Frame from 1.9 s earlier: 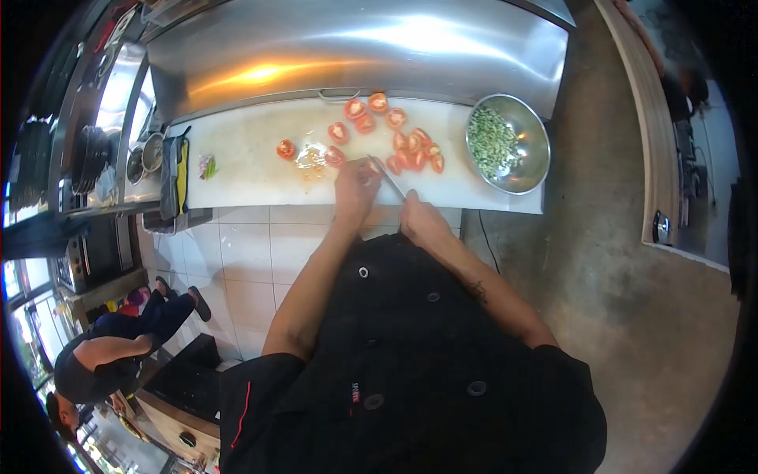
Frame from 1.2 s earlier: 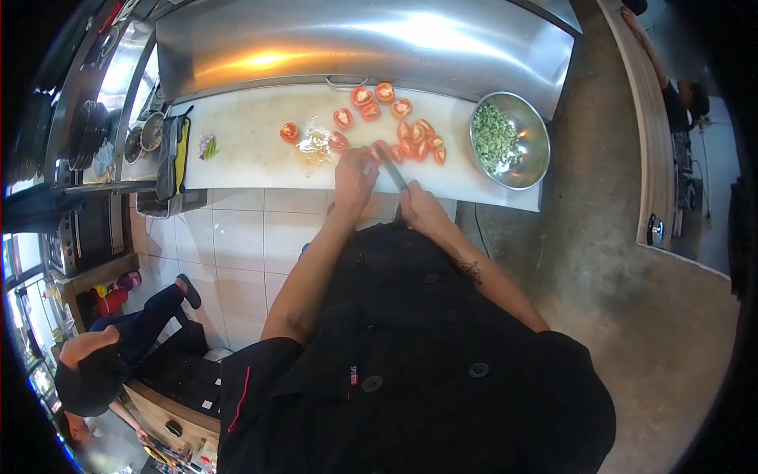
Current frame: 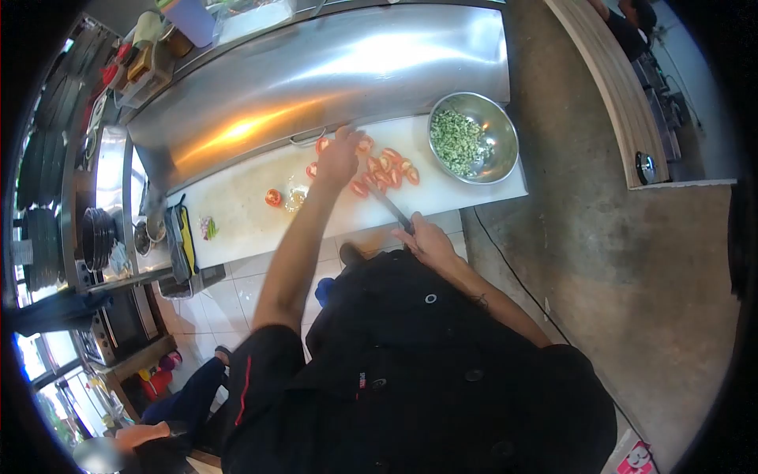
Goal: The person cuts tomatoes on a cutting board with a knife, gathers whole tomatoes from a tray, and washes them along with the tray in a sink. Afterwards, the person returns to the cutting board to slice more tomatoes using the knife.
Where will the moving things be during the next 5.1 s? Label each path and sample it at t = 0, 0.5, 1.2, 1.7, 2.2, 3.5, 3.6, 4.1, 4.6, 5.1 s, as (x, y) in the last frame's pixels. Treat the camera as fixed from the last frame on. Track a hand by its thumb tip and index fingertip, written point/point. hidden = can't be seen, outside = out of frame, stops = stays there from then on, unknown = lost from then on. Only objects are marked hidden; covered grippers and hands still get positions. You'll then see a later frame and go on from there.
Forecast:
kitchen knife: (390, 206) (381, 216) (365, 206) (367, 206) (365, 210) (366, 199) (370, 196) (358, 209) (368, 199) (365, 197)
tomato half: (365, 145) (344, 171) (347, 206) (348, 205) (347, 207) (351, 195) (355, 192) (349, 193) hidden hidden
tomato half: (344, 135) (344, 135) (344, 135) (344, 135) (344, 135) (344, 135) (344, 135) (349, 136) (350, 205) (351, 209)
left hand: (356, 150)/(359, 134) (355, 174)/(344, 167) (352, 212)/(338, 200) (356, 213)/(342, 203) (356, 211)/(342, 203) (357, 200)/(347, 197) (355, 201)/(346, 196) (351, 137)/(342, 131) (361, 206)/(345, 202) (355, 210)/(342, 204)
right hand: (396, 233)/(416, 229) (386, 238)/(403, 228) (382, 221)/(391, 219) (383, 222)/(392, 220) (383, 229)/(391, 225) (382, 215)/(389, 215) (384, 217)/(393, 218) (374, 227)/(382, 224) (383, 217)/(390, 216) (383, 216)/(378, 196)

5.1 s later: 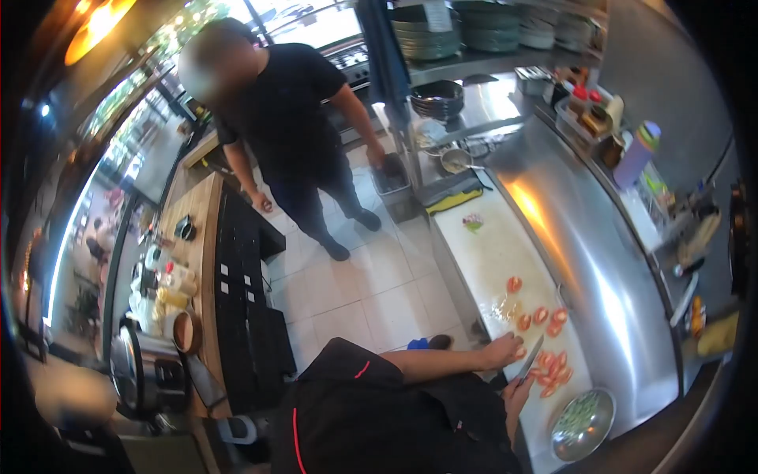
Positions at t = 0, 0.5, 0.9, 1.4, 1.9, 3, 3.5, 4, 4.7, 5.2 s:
kitchen knife: (529, 360) (528, 366) (527, 368) (533, 359) (529, 358) (528, 358) (528, 357) (535, 356) (534, 355) (539, 374)
left hand: (518, 356)/(520, 343) (464, 357)/(462, 336) (366, 428)/(356, 424) (363, 396)/(359, 394) (372, 416)/(371, 414) (363, 421)/(363, 427) (365, 427)/(364, 429) (375, 406)/(374, 406) (463, 374)/(464, 361) (501, 358)/(509, 330)
right hand: (517, 379)/(530, 370) (515, 380)/(534, 364) (515, 380)/(531, 362) (519, 386)/(535, 376) (520, 384)/(536, 370) (520, 385)/(533, 373) (523, 381)/(534, 371) (526, 383)/(536, 372) (525, 380)/(536, 370) (524, 394)/(543, 380)

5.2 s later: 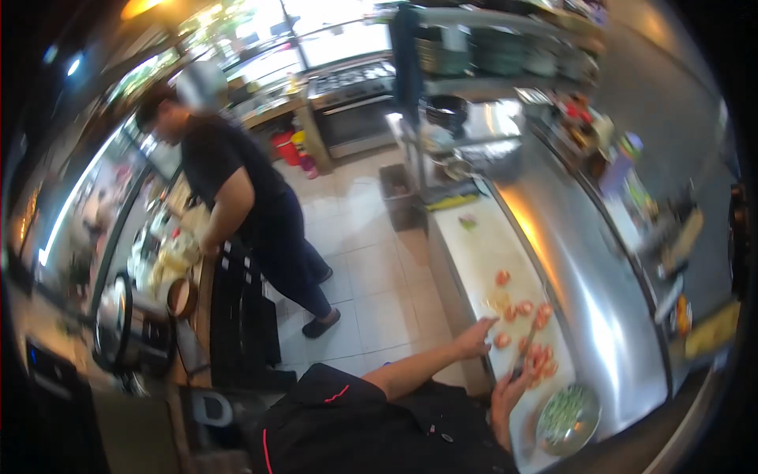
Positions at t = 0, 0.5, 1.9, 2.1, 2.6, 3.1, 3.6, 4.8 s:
kitchen knife: (525, 352) (526, 355) hidden (528, 351) (522, 342) (514, 340) (514, 337) (508, 353)
left hand: (487, 343)/(496, 316) (341, 388)/(339, 388) (366, 465)/(366, 470) (360, 418)/(357, 421) (502, 339)/(513, 323) (508, 341)/(509, 330) stops
right hand: (510, 371)/(529, 358) (501, 367)/(518, 355) (500, 375)/(514, 366) (511, 371)/(523, 364) (512, 359)/(517, 361) (503, 357)/(508, 361) (503, 355)/(506, 361) (497, 371)/(499, 377)

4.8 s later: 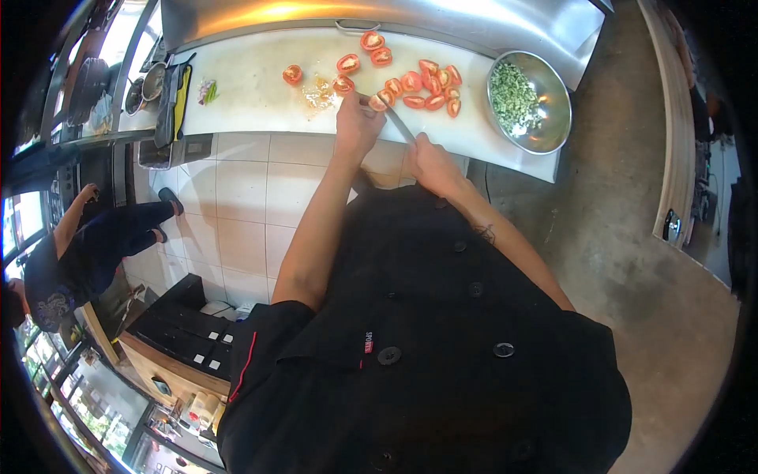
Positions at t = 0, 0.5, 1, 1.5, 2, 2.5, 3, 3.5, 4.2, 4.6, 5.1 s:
kitchen knife: (397, 121) (401, 116) (397, 118) (401, 109) (387, 106) (379, 101) (386, 110) (373, 120) (377, 111) (375, 116) (378, 122)
tomato half: (378, 103) (415, 113) stops
tomato half: (348, 64) (348, 64) (348, 64) (367, 100) (369, 99) (367, 97) stops
tomato half: (372, 41) (372, 41) (372, 41) (372, 41) (372, 41) (372, 41) (372, 41) (376, 39) (360, 108) stops
tomato half: (343, 85) (344, 86) (324, 80) stops
left hand: (384, 113)/(370, 104) (365, 110)/(352, 92) (337, 86)/(322, 63) (376, 107)/(366, 92) (379, 106)/(363, 90) (375, 106)/(364, 91) (369, 102)/(360, 91) (374, 40)/(382, 32) (370, 115)/(354, 98) (368, 118)/(353, 101) (363, 119)/(354, 110)
right hand: (412, 147)/(420, 147) (415, 146)/(424, 148) (411, 145)/(419, 147) (414, 137)/(420, 135) (406, 133)/(413, 132) (398, 136)/(405, 126) (402, 136)/(410, 136) (388, 143)/(397, 145) (395, 139)/(403, 139) (395, 145)/(404, 143) (396, 154)/(398, 148)

